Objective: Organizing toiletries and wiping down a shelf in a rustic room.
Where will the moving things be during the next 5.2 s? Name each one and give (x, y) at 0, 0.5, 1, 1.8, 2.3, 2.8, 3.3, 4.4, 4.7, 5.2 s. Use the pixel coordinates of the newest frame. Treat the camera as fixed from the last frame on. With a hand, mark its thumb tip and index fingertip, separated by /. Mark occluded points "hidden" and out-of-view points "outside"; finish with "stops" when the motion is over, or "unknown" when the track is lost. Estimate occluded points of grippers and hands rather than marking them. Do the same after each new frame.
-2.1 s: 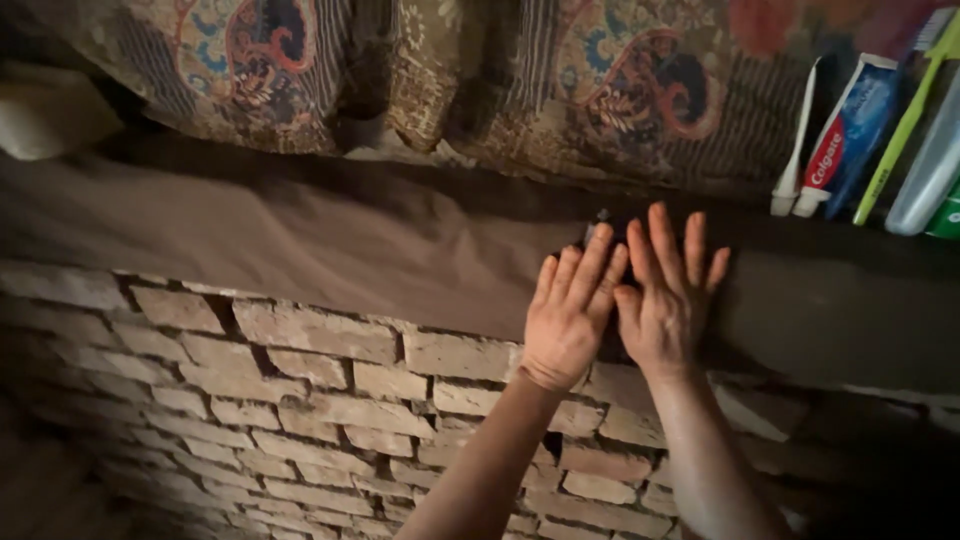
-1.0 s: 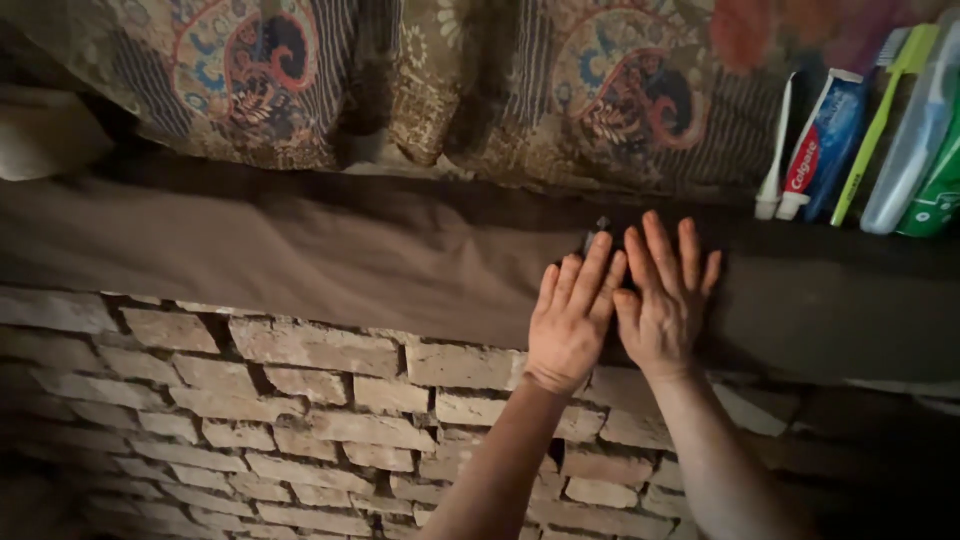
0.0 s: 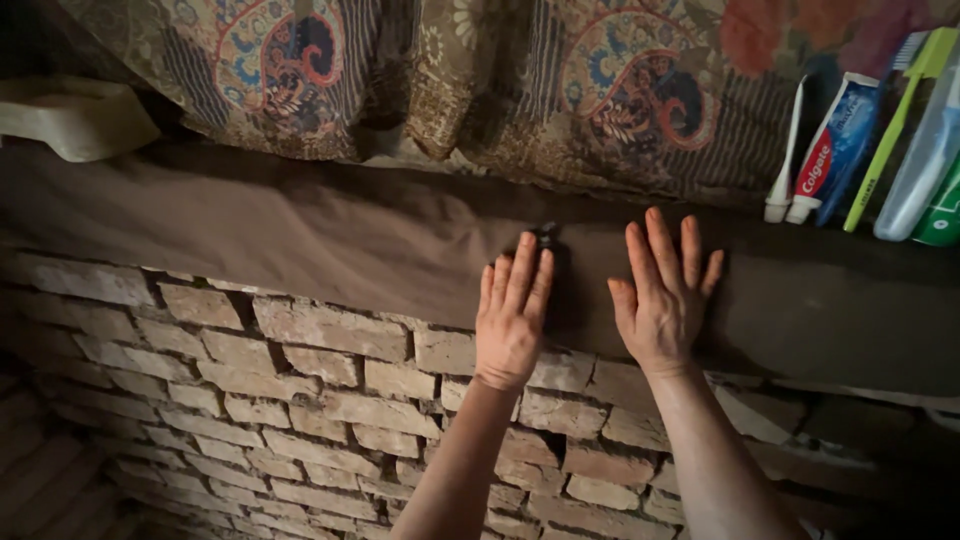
small dark grey rag: (543, 240) (528, 229) (524, 241) (487, 239) (495, 187) (502, 194) (471, 194) (378, 167) (378, 168) (370, 176)
left hand: (535, 295)/(544, 248) (519, 284)/(532, 237) (531, 291)/(534, 261) (481, 284)/(480, 238) (491, 218)/(507, 173) (495, 212)/(519, 186) (465, 203)/(475, 188) (382, 194)/(403, 174) (386, 198)/(392, 182) (369, 204)/(383, 183)
right hand: (612, 275)/(633, 225) (594, 253)/(616, 207) (519, 267)/(529, 217) (519, 266)/(534, 215) (527, 266)/(543, 213) (526, 262)/(541, 212) (471, 221)/(474, 167) (417, 203)/(424, 167) (383, 207)/(386, 160) (370, 208)/(381, 164)

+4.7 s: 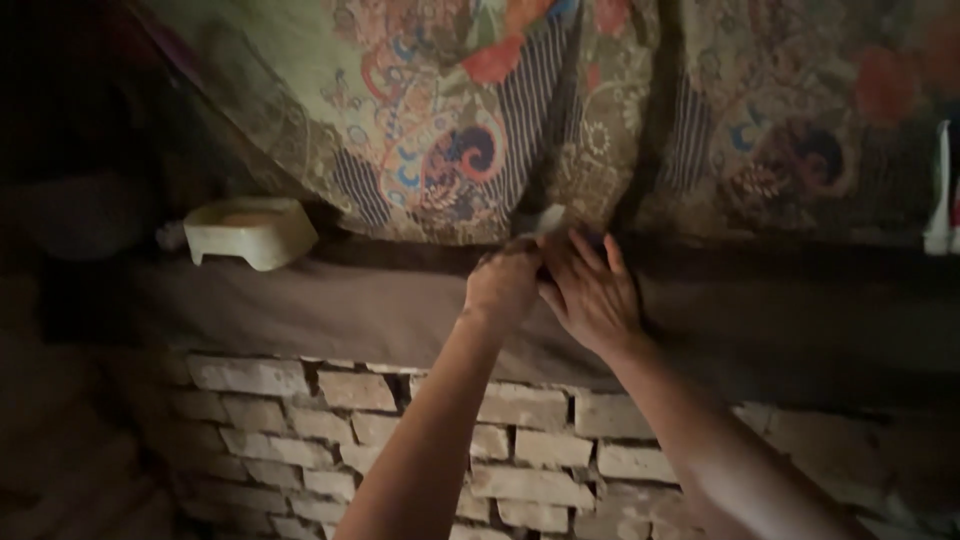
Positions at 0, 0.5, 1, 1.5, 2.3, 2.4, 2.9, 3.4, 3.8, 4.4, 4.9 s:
small dark grey rag: (525, 247) (518, 255) (482, 258) (465, 259) (355, 257) (334, 266) (363, 251) (382, 269) (351, 242) (359, 249) (347, 245)
left hand: (534, 276)/(537, 260) (520, 282)/(529, 261) (469, 274)/(493, 254) (450, 281)/(479, 254) (346, 273)/(364, 245) (320, 278)/(333, 242) (356, 268)/(367, 226) (364, 283)/(388, 247) (338, 254)/(357, 219) (350, 257)/(370, 235) (339, 254)/(342, 243)
right hand: (542, 284)/(545, 239) (533, 286)/(542, 243) (532, 288)/(541, 249) (532, 286)/(540, 251) (531, 288)/(538, 251) (531, 287)/(538, 252) (405, 296)/(403, 209) stops

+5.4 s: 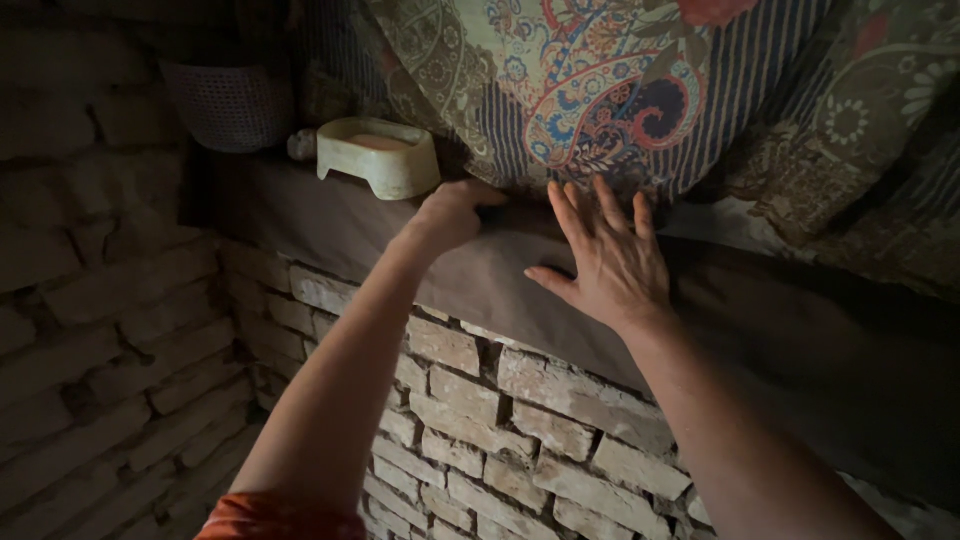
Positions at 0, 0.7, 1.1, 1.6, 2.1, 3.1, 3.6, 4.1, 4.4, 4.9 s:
small dark grey rag: (486, 210) (514, 227) (473, 236) (455, 233) (413, 239) (437, 247) (476, 254) (461, 252) (462, 250) (428, 272)
left hand: (470, 211)/(502, 196) (488, 245)/(519, 193) (480, 288)/(482, 233) (460, 289)/(456, 227) (423, 295)/(416, 232) (437, 292)/(444, 246) (475, 301)/(486, 252) (469, 302)/(470, 249) (463, 290)/(467, 246) (419, 302)/(404, 259)

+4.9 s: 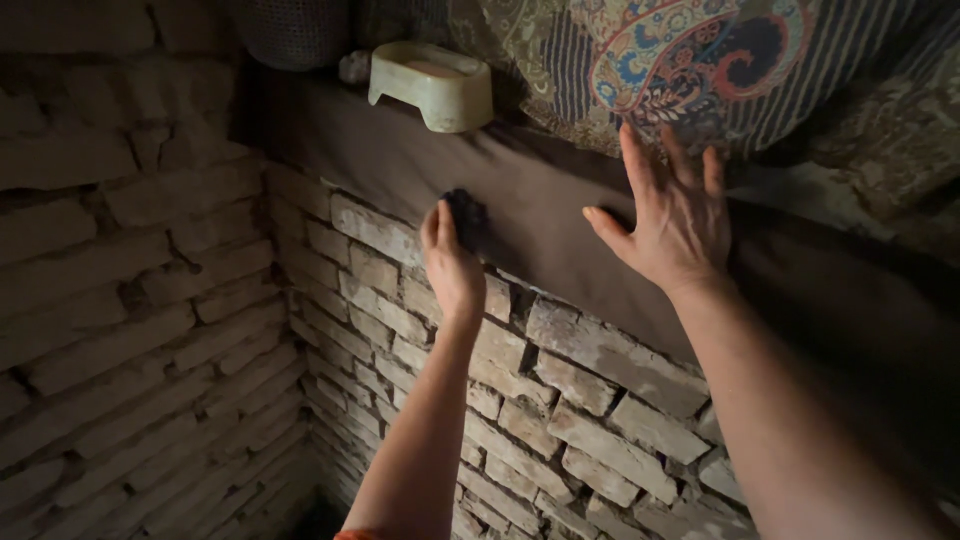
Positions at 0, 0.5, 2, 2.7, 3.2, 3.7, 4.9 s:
small dark grey rag: (465, 214) (535, 206) (535, 228) (551, 257) (599, 228) (634, 268) (628, 258)
left hand: (451, 245)/(441, 198) (537, 244)/(550, 201) (528, 268)/(552, 224) (539, 289)/(564, 255) (590, 267)/(619, 230) (620, 308)/(658, 272) (614, 311)/(646, 278)
right hand: (589, 211)/(631, 123) (584, 214)/(645, 120) (584, 215)/(644, 124) (586, 209)/(625, 128) (675, 235)/(690, 170) (677, 222)/(700, 156) (658, 231)/(701, 155)

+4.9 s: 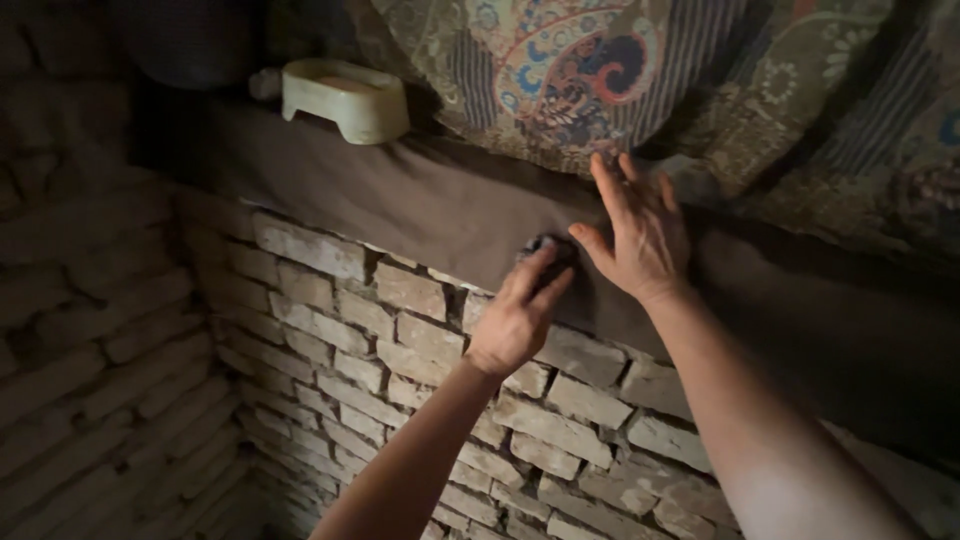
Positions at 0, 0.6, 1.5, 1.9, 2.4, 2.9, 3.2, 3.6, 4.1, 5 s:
small dark grey rag: (549, 253) (414, 240) (483, 230) (436, 207) (456, 251) (481, 269) (538, 283) (628, 279) (622, 176) (650, 210)
left hand: (542, 304)/(566, 270) (426, 278)/(426, 236) (474, 272)/(486, 229) (423, 236)/(428, 191) (454, 290)/(475, 249) (478, 305)/(485, 257) (521, 312)/(527, 267) (561, 266)/(557, 219) (553, 213)/(550, 154) (551, 219)/(549, 165)
right hand: (571, 226)/(599, 155) (565, 233)/(592, 157) (565, 235)/(591, 161) (566, 237)/(593, 162) (568, 236)/(591, 162) (580, 236)/(593, 175) (548, 323)/(549, 275) (659, 289)/(652, 264) (654, 169)/(639, 147) (675, 225)/(643, 199)

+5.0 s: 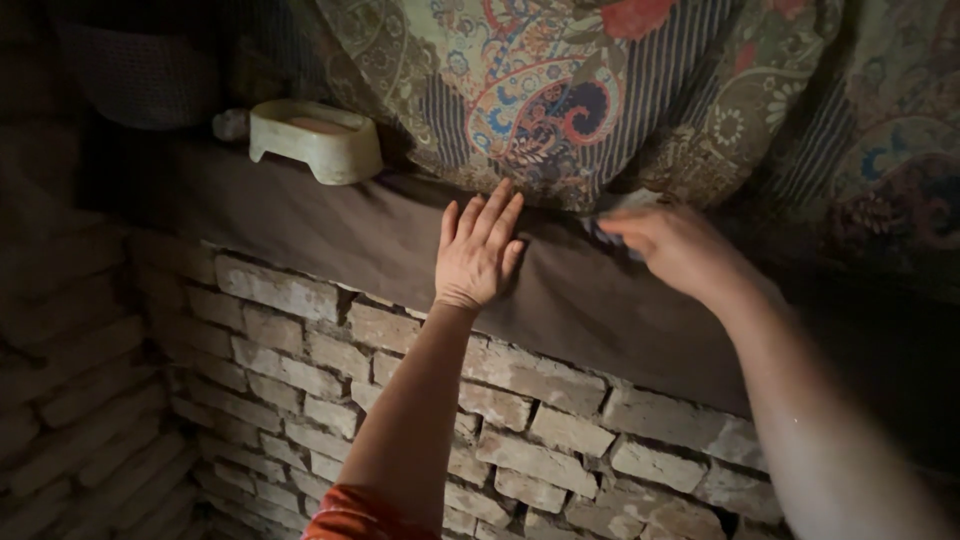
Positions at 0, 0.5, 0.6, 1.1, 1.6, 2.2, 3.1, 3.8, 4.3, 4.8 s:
small dark grey rag: (607, 231) (597, 232) (634, 241) (646, 246) (701, 252) (673, 244) (662, 282) (803, 319) (797, 309) (783, 295)
left hand: (521, 242)/(516, 193) (520, 241)/(515, 193) (520, 239)/(515, 192) (518, 240)/(514, 195) (526, 235)/(522, 193) (569, 243)/(570, 214) (564, 242)/(565, 207) (542, 217)/(539, 211) (529, 197)/(540, 188) (526, 197)/(523, 195)
right hand: (630, 243)/(601, 221) (621, 251)/(590, 232) (680, 260)/(627, 238) (695, 265)/(639, 249) (733, 266)/(693, 236) (711, 270)/(669, 235) (690, 304)/(647, 278) (776, 273)/(768, 268) (763, 282)/(754, 276) (748, 265)/(755, 261)

